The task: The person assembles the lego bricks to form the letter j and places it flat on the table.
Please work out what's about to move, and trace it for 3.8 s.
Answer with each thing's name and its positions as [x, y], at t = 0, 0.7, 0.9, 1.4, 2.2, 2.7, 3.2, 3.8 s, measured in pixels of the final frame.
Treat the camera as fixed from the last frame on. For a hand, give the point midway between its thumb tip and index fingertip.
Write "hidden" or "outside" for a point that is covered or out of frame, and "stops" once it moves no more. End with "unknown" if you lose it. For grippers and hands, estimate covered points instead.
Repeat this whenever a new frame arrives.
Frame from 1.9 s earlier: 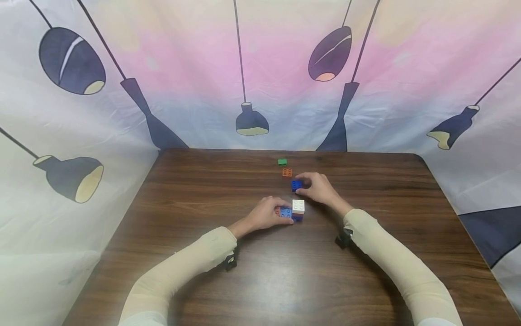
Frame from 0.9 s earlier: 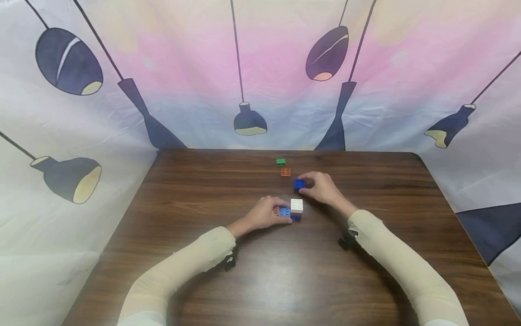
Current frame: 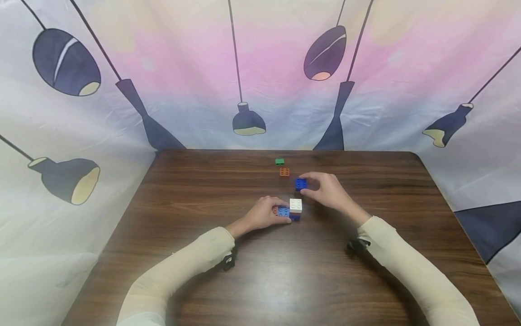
dark blue lego brick: [301, 184] [300, 190] [298, 193] [297, 198] stops
right hand: [294, 184] [293, 192] [291, 194] [290, 199] [289, 201] stops

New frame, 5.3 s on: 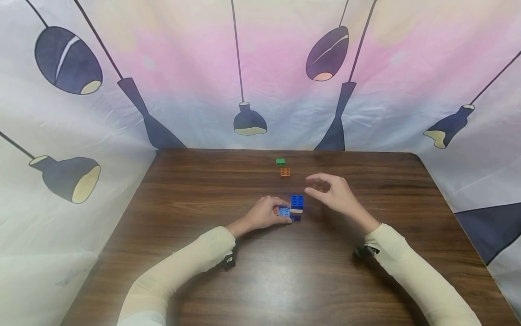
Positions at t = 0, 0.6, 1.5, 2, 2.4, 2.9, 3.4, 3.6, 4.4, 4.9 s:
orange lego brick: [285, 172] [285, 172] [285, 172] [285, 172] [286, 172] [294, 171] [300, 170] [301, 171] [301, 181] [300, 191]
right hand: [300, 185] [290, 177] [280, 172] [278, 172] [279, 172] [287, 171] [293, 170] [294, 171] [294, 182] [293, 192]

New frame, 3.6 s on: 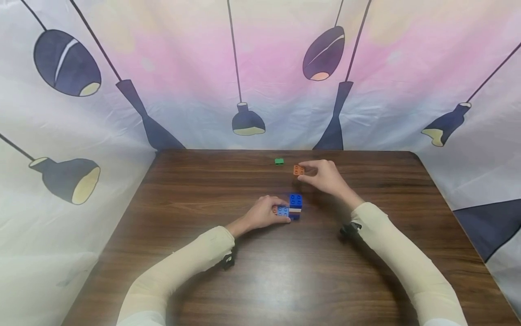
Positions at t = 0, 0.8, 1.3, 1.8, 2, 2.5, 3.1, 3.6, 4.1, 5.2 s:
orange lego brick: [299, 170] [299, 180] [298, 190] [297, 195] stops
left hand: [284, 214] [284, 214] [284, 213] [284, 213] [284, 213] [284, 214] [284, 214] [284, 213] [283, 215] [268, 212]
right hand: [292, 171] [292, 181] [291, 192] [290, 196] stops

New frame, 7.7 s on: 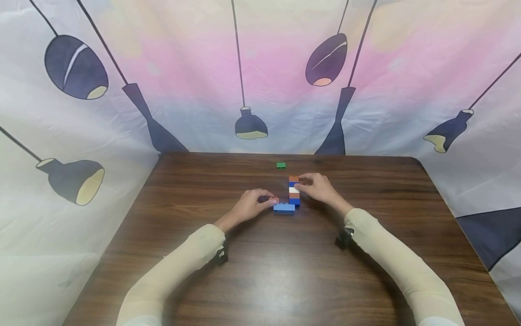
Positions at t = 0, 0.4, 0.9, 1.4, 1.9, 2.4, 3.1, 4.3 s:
green lego brick: [281, 165] [281, 165] [281, 165] [281, 165] [281, 165] [280, 165] [281, 166] [292, 173]
right hand: [290, 182] [290, 183] [293, 178] [287, 165] [280, 165] [277, 164] [277, 167] [290, 173]

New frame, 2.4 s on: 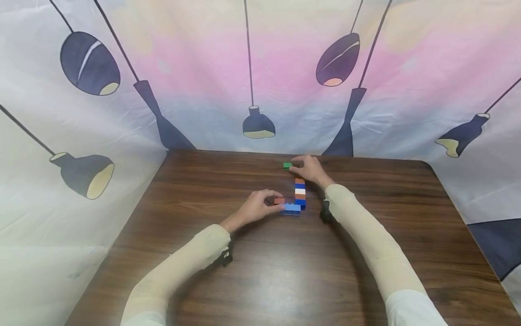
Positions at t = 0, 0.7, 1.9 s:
green lego brick: [287, 165] [288, 166] [299, 174]
right hand: [284, 164] [284, 167] [297, 174]

